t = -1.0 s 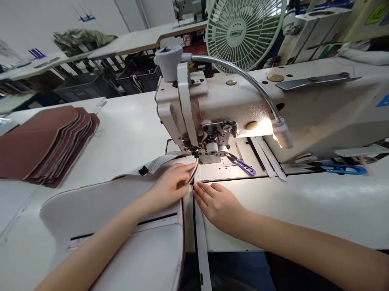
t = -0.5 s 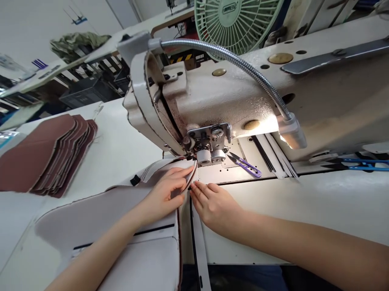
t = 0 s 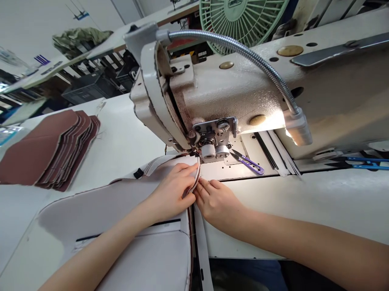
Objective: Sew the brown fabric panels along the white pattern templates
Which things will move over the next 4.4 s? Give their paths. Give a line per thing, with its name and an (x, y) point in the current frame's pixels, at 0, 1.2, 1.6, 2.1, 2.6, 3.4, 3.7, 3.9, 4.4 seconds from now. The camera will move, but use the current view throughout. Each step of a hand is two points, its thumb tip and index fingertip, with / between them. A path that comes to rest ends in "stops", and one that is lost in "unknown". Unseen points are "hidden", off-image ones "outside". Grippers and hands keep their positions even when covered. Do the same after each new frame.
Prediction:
white-backed brown panel with zipper slot: (122, 234) (120, 238) (118, 237) (129, 228) (129, 223) (129, 202) (124, 197) (126, 193) (123, 181)
white strip with black edge: (201, 238) (202, 243) (200, 245) (205, 245) (202, 233) (203, 216) (201, 210) (201, 205) (199, 189)
left hand: (188, 192)/(184, 198) (192, 188)/(188, 190) (192, 184)/(190, 194) (203, 206)/(204, 180) (183, 255)/(206, 210) (197, 228)/(206, 187) (193, 215)/(203, 194) (187, 219)/(202, 191) (192, 203)/(199, 178)
right hand: (199, 195)/(195, 190) (201, 189)/(194, 185) (200, 196)/(195, 192) (203, 202)/(201, 196) (205, 251)/(194, 235) (203, 217)/(199, 208) (203, 213)/(198, 206) (203, 212)/(196, 200) (202, 208)/(195, 197)

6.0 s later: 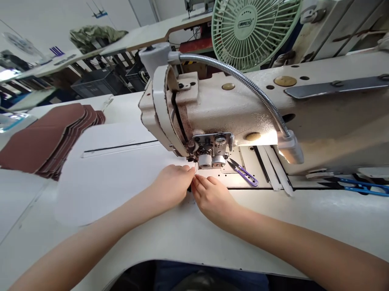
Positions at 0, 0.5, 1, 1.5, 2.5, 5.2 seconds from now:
white-backed brown panel with zipper slot: (122, 166) (125, 165) (127, 167) (126, 163) (132, 159) outside
right hand: (199, 189)/(191, 183) (199, 192)/(192, 186) (197, 187)/(191, 181) (197, 184)/(189, 179) (197, 184)/(183, 183) (150, 213)/(156, 206)

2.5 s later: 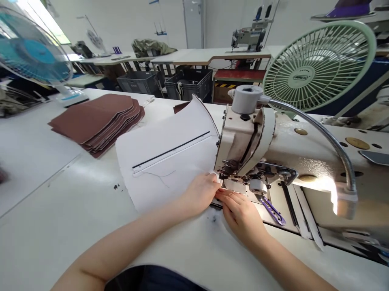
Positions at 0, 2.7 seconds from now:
white-backed brown panel with zipper slot: (170, 158) outside
left hand: (214, 187)/(216, 194) (66, 200)/(75, 172)
right hand: (225, 201)/(211, 195) (180, 214)/(179, 209)

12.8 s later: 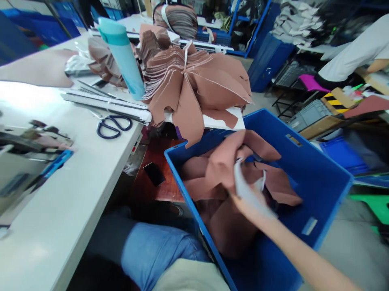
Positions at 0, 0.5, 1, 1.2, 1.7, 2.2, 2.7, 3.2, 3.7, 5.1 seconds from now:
crumpled brown fabric piece: (236, 167) (211, 194) hidden hidden hidden hidden hidden hidden hidden hidden

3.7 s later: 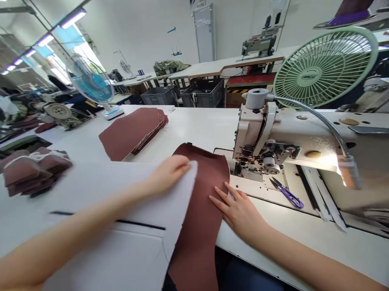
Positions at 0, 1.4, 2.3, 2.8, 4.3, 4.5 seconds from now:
brown fabric panel with black buckles: (204, 210) (204, 160) (203, 160) (201, 164) (206, 164) (206, 162)
white-backed brown panel with zipper slot: (109, 226) (189, 188) (188, 190) (186, 190) (190, 190) (190, 189)
left hand: (191, 165)/(189, 167) (227, 175)/(232, 168) (228, 169)/(232, 170) (226, 176)/(236, 171) (231, 173)/(240, 171) (232, 172)/(239, 171)
right hand: (222, 210)/(210, 197) (216, 243)/(212, 229) (215, 240)/(212, 227) (215, 241)/(213, 230) (225, 233)/(221, 225) (225, 228)/(222, 226)

